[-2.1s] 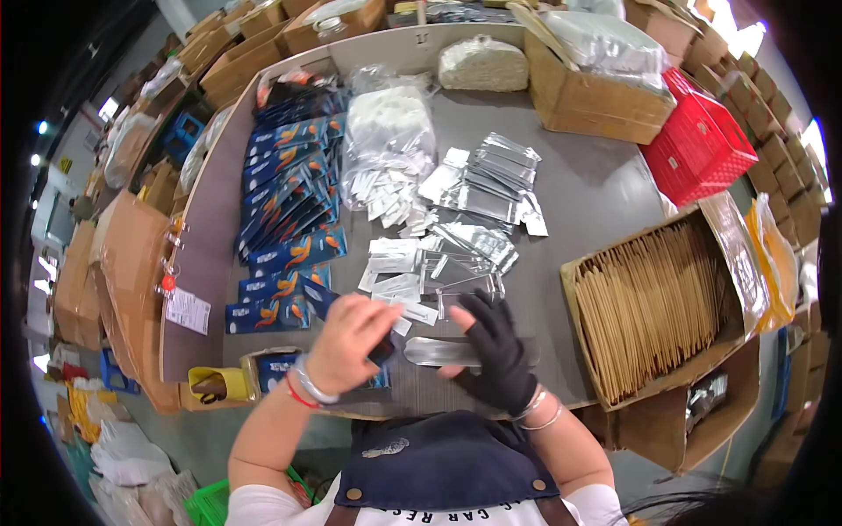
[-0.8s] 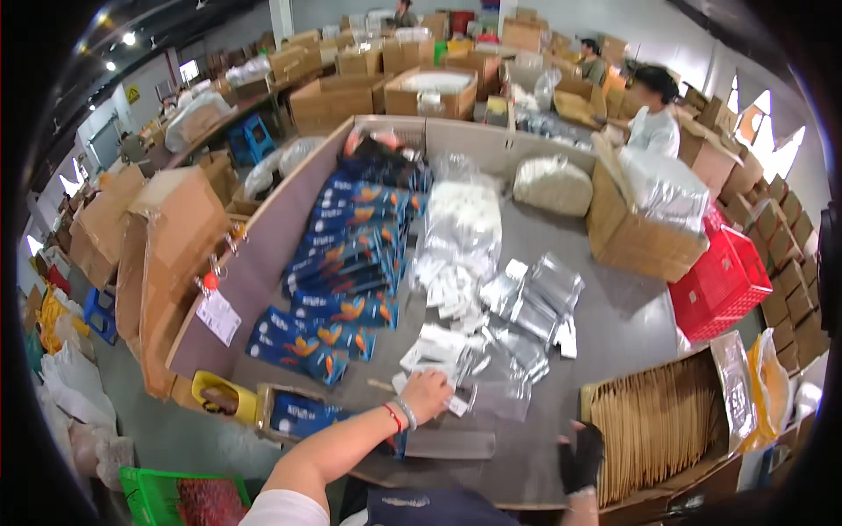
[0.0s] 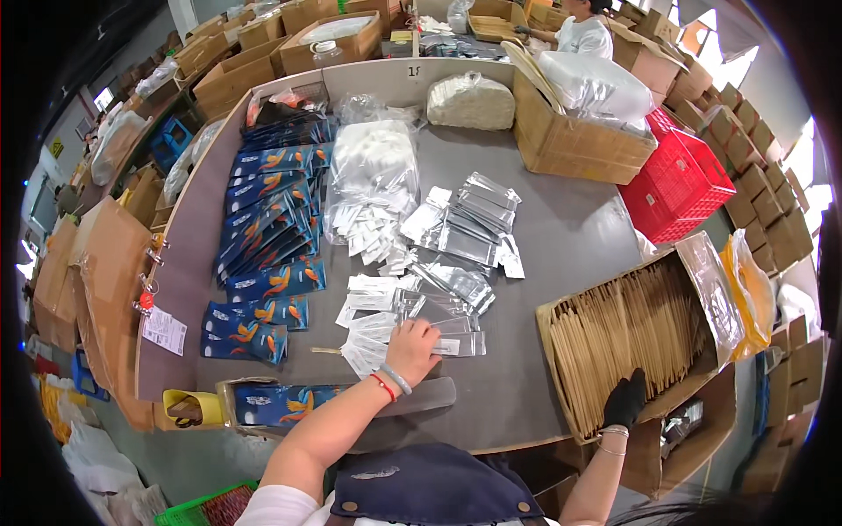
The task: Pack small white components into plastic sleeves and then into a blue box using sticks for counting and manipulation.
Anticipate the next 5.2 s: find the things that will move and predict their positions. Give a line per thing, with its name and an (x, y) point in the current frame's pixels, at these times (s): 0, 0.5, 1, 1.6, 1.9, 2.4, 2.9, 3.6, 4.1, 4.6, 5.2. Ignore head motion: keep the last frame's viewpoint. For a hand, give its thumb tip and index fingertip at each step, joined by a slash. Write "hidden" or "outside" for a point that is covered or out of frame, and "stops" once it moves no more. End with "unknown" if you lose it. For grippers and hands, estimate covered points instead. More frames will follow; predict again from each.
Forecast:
curved metal guide strip: (418, 396) (418, 396) (418, 396) (420, 396) (442, 385) (427, 405) (417, 401) (417, 401) (417, 401) (417, 401) (421, 394)
blue printed pouch: (296, 404) (296, 404) (298, 407) (310, 407) (255, 348) (242, 350) stops
blue printed pouch: hidden hidden hidden hidden (307, 405) (289, 406) (295, 404) (295, 404) (295, 404) (306, 405) (295, 394)
pair of wooden chopsticks: hidden (477, 359) (417, 397) hidden hidden hidden hidden hidden hidden hidden hidden
pair of wooden chopsticks: hidden hidden hidden hidden hidden hidden hidden hidden (535, 344) (402, 397) hidden
small white packet: (442, 346) (433, 368) (387, 397) hidden hidden hidden hidden hidden hidden hidden hidden
small white packet: hidden hidden hidden hidden hidden hidden (374, 350) (444, 338) (396, 398) (396, 399) hidden
clear and silver plastic sleeve: (458, 343) (436, 369) (417, 397) hidden hidden hidden hidden hidden hidden hidden hidden
clear and silver plastic sleeve: hidden hidden (445, 335) (445, 335) (445, 335) (445, 335) (445, 335) (450, 339) (413, 397) (410, 398) hidden
left hand: (436, 359)/(437, 339) (432, 384)/(424, 368) (371, 428)/(367, 391) (388, 416)/(398, 394) (321, 379)/(327, 362) (368, 406)/(334, 373) (361, 364)/(364, 352) (436, 348)/(432, 334) (386, 415)/(384, 391) (387, 424)/(386, 384) (360, 407)/(374, 395)
right hand: (627, 375)/(630, 376) (516, 382)/(514, 376) (463, 400)/(457, 388) (411, 414)/(414, 378) (438, 408)/(446, 374) (424, 422)/(427, 387) (512, 373)/(521, 353) (609, 371)/(616, 368) (569, 371)/(570, 362) (442, 396)/(437, 385) (429, 411)/(431, 377)

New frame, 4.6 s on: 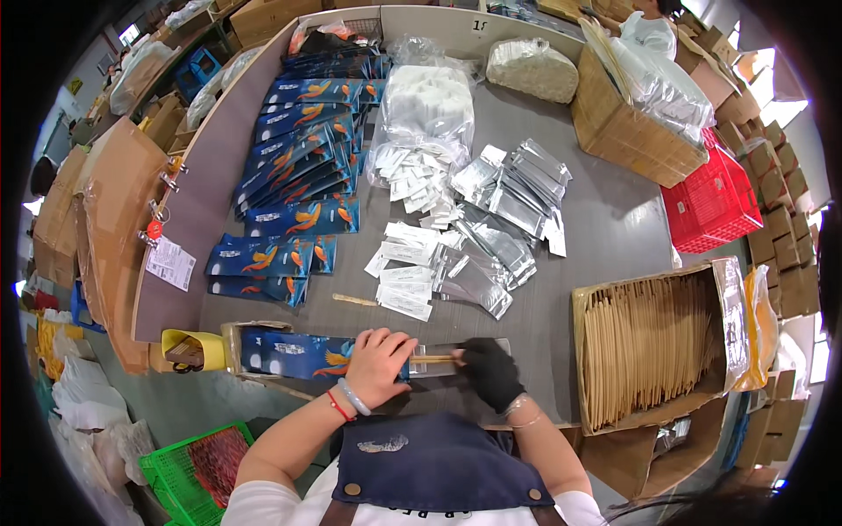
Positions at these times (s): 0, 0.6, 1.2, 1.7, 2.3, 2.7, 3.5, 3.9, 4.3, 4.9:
blue printed pouch: (322, 356) (310, 342) (258, 285) stops
pair of wooden chopsticks: hidden hidden hidden hidden hidden (652, 335) (539, 332) (533, 323) (530, 320) (470, 321)
small white packet: hidden hidden (407, 308) (411, 308) (479, 284) (469, 300) (465, 300) (469, 299) (469, 295) (436, 356)
clear and silver plastic sleeve: hidden hidden hidden hidden hidden hidden (467, 295) (470, 293) (472, 294) (445, 354)
left hand: (404, 386)/(412, 344) (380, 364)/(397, 354) (387, 363)/(353, 321) (395, 315)/(400, 298) (463, 294)/(474, 272) (453, 301)/(462, 285) (449, 309)/(464, 286) (449, 305)/(464, 286) (453, 302)/(463, 289) (426, 371)/(422, 359)
right hand: (465, 363)/(462, 351) (451, 378)/(461, 342) (454, 389)/(463, 352) (501, 357)/(513, 332) (626, 376)/(633, 373) (637, 376)/(639, 374) (528, 356)/(527, 351) (524, 354)/(523, 349) (523, 354)/(522, 350) (509, 347)/(503, 332)

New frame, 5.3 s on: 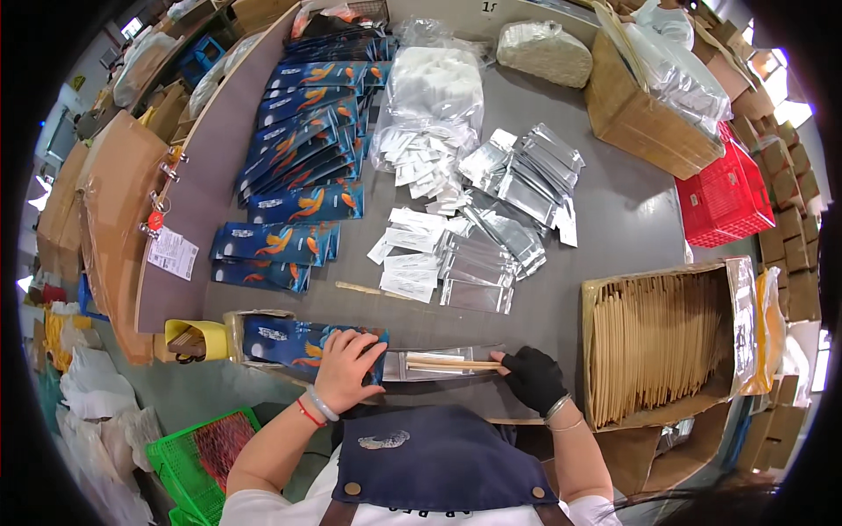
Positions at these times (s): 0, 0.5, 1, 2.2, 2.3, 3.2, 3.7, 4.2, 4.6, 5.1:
curved metal guide strip: (434, 366) (434, 366) (467, 341) (444, 351) (444, 351) (444, 351) (444, 351) (465, 342) (447, 356) (414, 357)
blue printed pouch: (313, 347) (329, 350) (286, 285) (237, 282) (237, 282) (237, 282) (237, 282) (237, 282) hidden hidden
blue printed pouch: hidden hidden (304, 343) (304, 343) (304, 343) (309, 340) (329, 343) (281, 272) (260, 281) (260, 281)
blue printed pouch: hidden hidden hidden hidden hidden hidden hidden (329, 348) (308, 342) (304, 339)
pair of wooden chopsticks: (454, 364) (434, 349) hidden hidden hidden hidden hidden hidden hidden hidden
pair of wooden chopsticks: hidden hidden hidden hidden hidden (469, 345) (434, 345) hidden hidden hidden
clear and silver plastic sleeve: (475, 297) (475, 297) (475, 297) (475, 297) (475, 297) (475, 297) (435, 347) hidden hidden hidden
left hand: (383, 390)/(385, 348) (412, 373)/(421, 334) (345, 309)/(355, 293) (424, 291)/(420, 289) (460, 292)/(458, 289) (395, 366)/(391, 329) (414, 369)/(419, 330) (352, 311)/(361, 297) (393, 350)/(360, 307) (411, 312)/(399, 277)
right hand: (501, 372)/(495, 358) (444, 361)/(449, 345) (470, 369)/(489, 333) (624, 365)/(636, 357) (621, 376)/(631, 374) (525, 354)/(521, 341) (448, 350)/(452, 337) (467, 366)/(485, 331) (456, 375)/(471, 340) (441, 357)/(453, 320)

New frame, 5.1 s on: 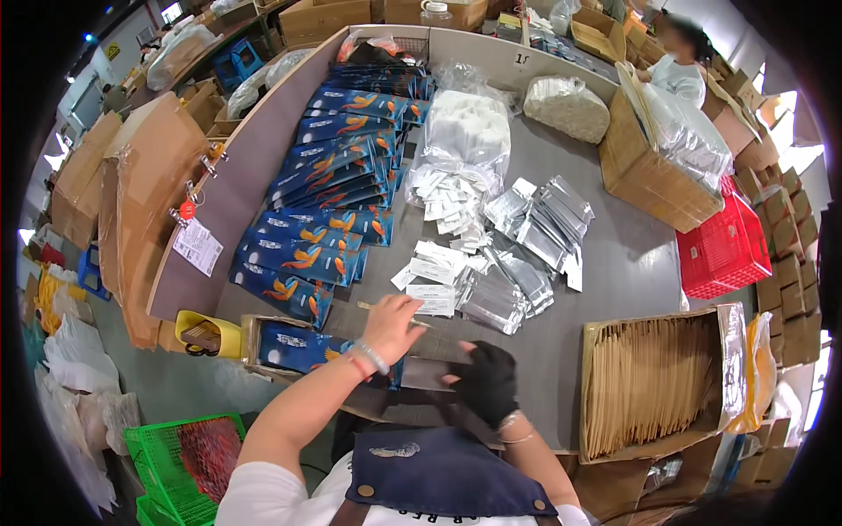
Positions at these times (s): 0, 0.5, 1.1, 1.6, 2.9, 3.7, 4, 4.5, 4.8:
curved metal guide strip: (432, 375) (443, 394) (443, 394) (443, 394) hidden hidden (452, 365) (442, 369) (457, 369)
blue printed pouch: (322, 355) (322, 355) (322, 355) (322, 355) (326, 353) (319, 353) (281, 284) stops
blue printed pouch: hidden hidden hidden hidden hidden hidden (350, 361) (313, 351) (320, 355)
small white packet: (432, 308) hidden hidden (497, 341) hidden hidden hidden hidden hidden
clear and silver plastic sleeve: (488, 312) (493, 318) (493, 322) (494, 339) hidden hidden hidden hidden hidden
left hand: (425, 339)/(417, 305) (474, 316)/(471, 311) (473, 338)/(481, 309) (479, 349)/(483, 337) (422, 387)/(432, 351) (425, 383)/(437, 374) (379, 323)/(377, 310) (411, 371)/(393, 335) (400, 372)/(381, 336)
right hand: (449, 383)/(464, 349) (615, 406)/(634, 401) (615, 388)/(631, 382) (585, 381)/(598, 376) (472, 375)/(474, 364) (477, 369)/(483, 355) (482, 376)/(501, 366) (482, 396)/(495, 371) (470, 396)/(488, 368)

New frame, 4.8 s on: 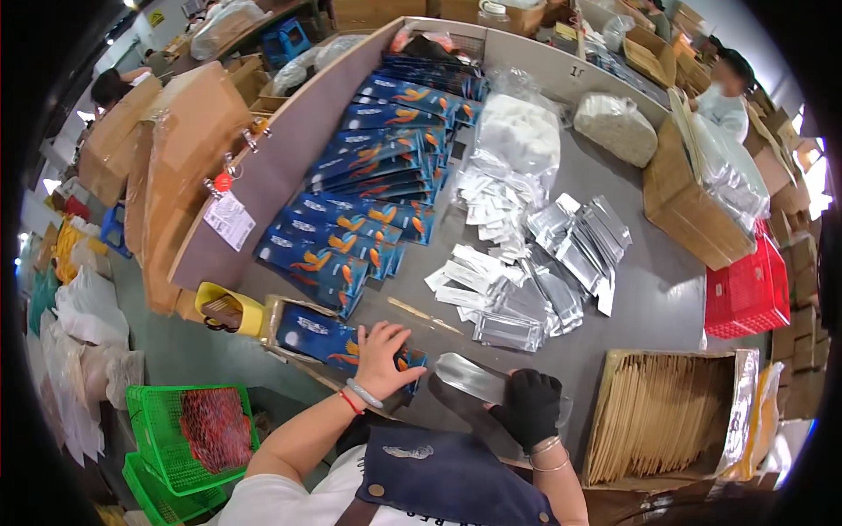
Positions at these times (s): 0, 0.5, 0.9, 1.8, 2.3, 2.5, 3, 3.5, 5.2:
curved metal guide strip: (487, 384) (450, 384) (493, 389) (493, 389) (493, 389) (493, 389) (493, 389) (509, 386) (475, 387)
blue printed pouch: (342, 346) (346, 347) (344, 347) (344, 347) (346, 351) (360, 355) (371, 358) (341, 279) (309, 269)
pair of wooden chopsticks: hidden hidden hidden (575, 374) (471, 390) (456, 381) hidden hidden hidden
small white packet: hidden hidden (467, 304) (479, 345) (456, 383) (455, 381) hidden hidden hidden
clear and silver plastic sleeve: (507, 333) (507, 333) (507, 333) (491, 353) (464, 389) (462, 388) hidden hidden hidden
left hand: (422, 374)/(407, 335) (434, 355)/(432, 322) (452, 310)/(448, 307) (467, 358)/(470, 342) (411, 402)/(426, 363) (429, 404)/(448, 366) (444, 394)/(464, 363) (392, 332)/(410, 324) (500, 345)/(506, 322)
right hand: (488, 408)/(511, 382) (445, 400)/(460, 372) (630, 433)/(640, 431) (581, 416)/(585, 406) (504, 408)/(500, 392) (491, 397)/(490, 385) (459, 384)/(468, 367) (495, 408)/(518, 379) (622, 444)/(624, 445)

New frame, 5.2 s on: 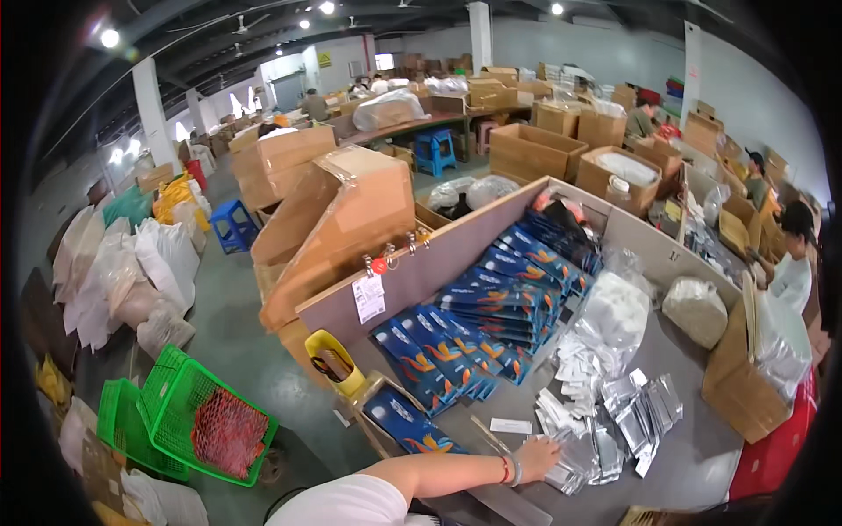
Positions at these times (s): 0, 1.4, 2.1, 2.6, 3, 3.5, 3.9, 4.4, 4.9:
curved metal guide strip: (509, 504) (509, 504) (526, 502) (500, 505) stops
blue printed pouch: (414, 427) (422, 443) (445, 354) (457, 328) stops
blue printed pouch: hidden hidden (433, 445) (418, 433) stops
small white packet: (510, 426) (510, 426) (510, 426) (510, 426) (512, 420) (546, 458) (549, 464) (535, 464) (501, 495)
clear and silver plastic sleeve: (562, 475) (513, 499) hidden hidden hidden hidden hidden hidden hidden
clear and silver plastic sleeve: hidden (557, 466) (557, 466) (557, 466) (557, 466) (559, 469) (553, 469) (550, 474) (508, 502)
left hand: (542, 476)/(555, 459) (470, 501)/(498, 475) (464, 423)/(479, 406) (471, 481)/(470, 438) (499, 435)/(503, 413) (528, 463)/(533, 451) (524, 470)/(535, 453) (525, 477)/(531, 464) (472, 493)/(495, 471)
right hand: outside (541, 519)/(546, 512) (519, 520)/(546, 501) (492, 516)/(519, 497) (535, 510)/(563, 491) outside outside outside outside/(558, 513)

